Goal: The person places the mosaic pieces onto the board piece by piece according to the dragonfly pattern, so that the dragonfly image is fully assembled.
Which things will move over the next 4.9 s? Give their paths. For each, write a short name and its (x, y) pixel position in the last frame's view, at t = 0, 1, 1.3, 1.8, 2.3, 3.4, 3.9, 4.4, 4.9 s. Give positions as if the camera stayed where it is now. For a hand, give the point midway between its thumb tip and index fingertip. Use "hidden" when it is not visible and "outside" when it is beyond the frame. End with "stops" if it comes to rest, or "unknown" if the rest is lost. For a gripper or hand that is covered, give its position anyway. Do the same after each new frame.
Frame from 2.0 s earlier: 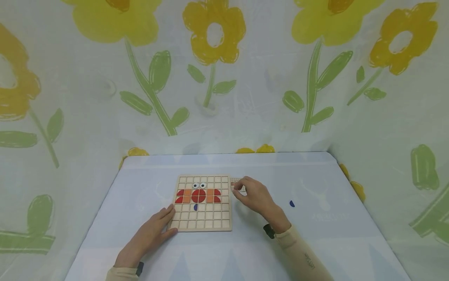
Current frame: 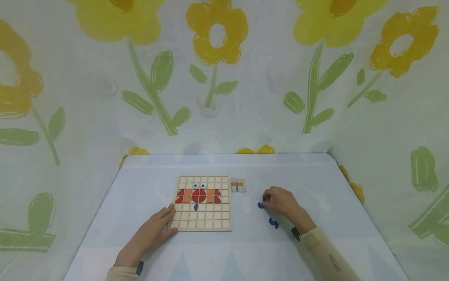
blue semicircle mosaic piece: (265, 198) (240, 194) (227, 194) (209, 197) (202, 203) (200, 205) stops
right hand: (262, 203) (237, 198) (223, 197) (205, 200) (198, 207) (195, 209) (198, 205) (216, 200) (242, 197)

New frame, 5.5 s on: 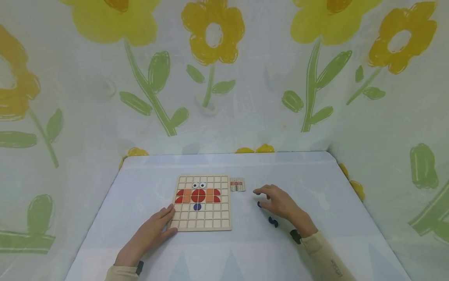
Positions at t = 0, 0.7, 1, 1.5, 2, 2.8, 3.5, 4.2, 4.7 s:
blue semicircle mosaic piece: (259, 205) (260, 204) (259, 205) (259, 205) (259, 205) (259, 204) (252, 202) (231, 199) (217, 201)
right hand: (256, 200) (259, 206) (258, 207) (257, 208) (256, 209) (257, 209) (251, 206) (229, 202) (215, 204)

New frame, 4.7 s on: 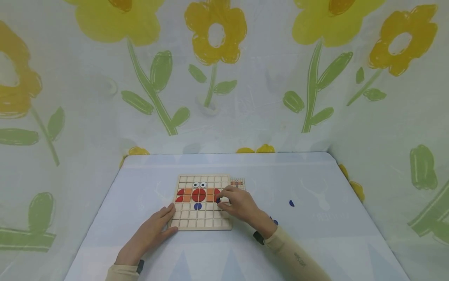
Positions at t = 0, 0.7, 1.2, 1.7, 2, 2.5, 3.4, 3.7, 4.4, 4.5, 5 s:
blue semicircle mosaic piece: (218, 201) (201, 202) (196, 209) (195, 214) stops
right hand: (215, 203) (198, 206) (191, 216) (190, 217) (190, 217) (191, 219) (212, 203) (232, 200) (273, 196) (279, 196) (291, 203)

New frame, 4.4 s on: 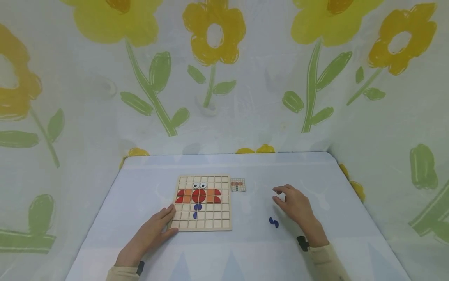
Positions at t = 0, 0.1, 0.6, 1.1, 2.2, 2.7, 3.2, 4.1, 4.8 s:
blue semicircle mosaic piece: (292, 203) (292, 203) (292, 203) (291, 204) (284, 207) (283, 207) (284, 206) (269, 202) (257, 202)
right hand: (273, 196) (279, 196) (291, 204) (290, 206) (284, 209) (282, 210) (282, 211) (267, 205) (254, 205)

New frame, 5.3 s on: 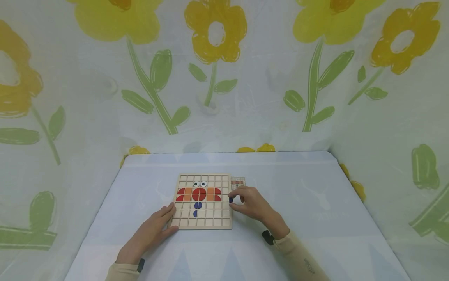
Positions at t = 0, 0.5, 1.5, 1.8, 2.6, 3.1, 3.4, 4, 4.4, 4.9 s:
blue semicircle mosaic piece: (231, 200) (207, 206) (201, 211) stops
right hand: (227, 202) (203, 209) (197, 216) (197, 217) (195, 217) (203, 210) (219, 205) (252, 207) (268, 212) (270, 222)

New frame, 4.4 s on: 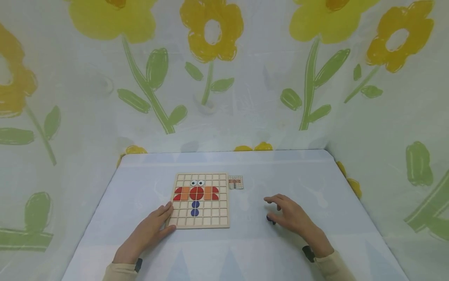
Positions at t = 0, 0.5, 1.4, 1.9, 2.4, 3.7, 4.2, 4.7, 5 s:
blue semicircle mosaic piece: (269, 218) (269, 218) (269, 217) (269, 218) (267, 217) (252, 213) (229, 209) (206, 208) (196, 213)
right hand: (266, 210) (268, 220) (268, 221) (268, 220) (267, 220) (251, 217) (227, 211) (203, 210) (190, 217)

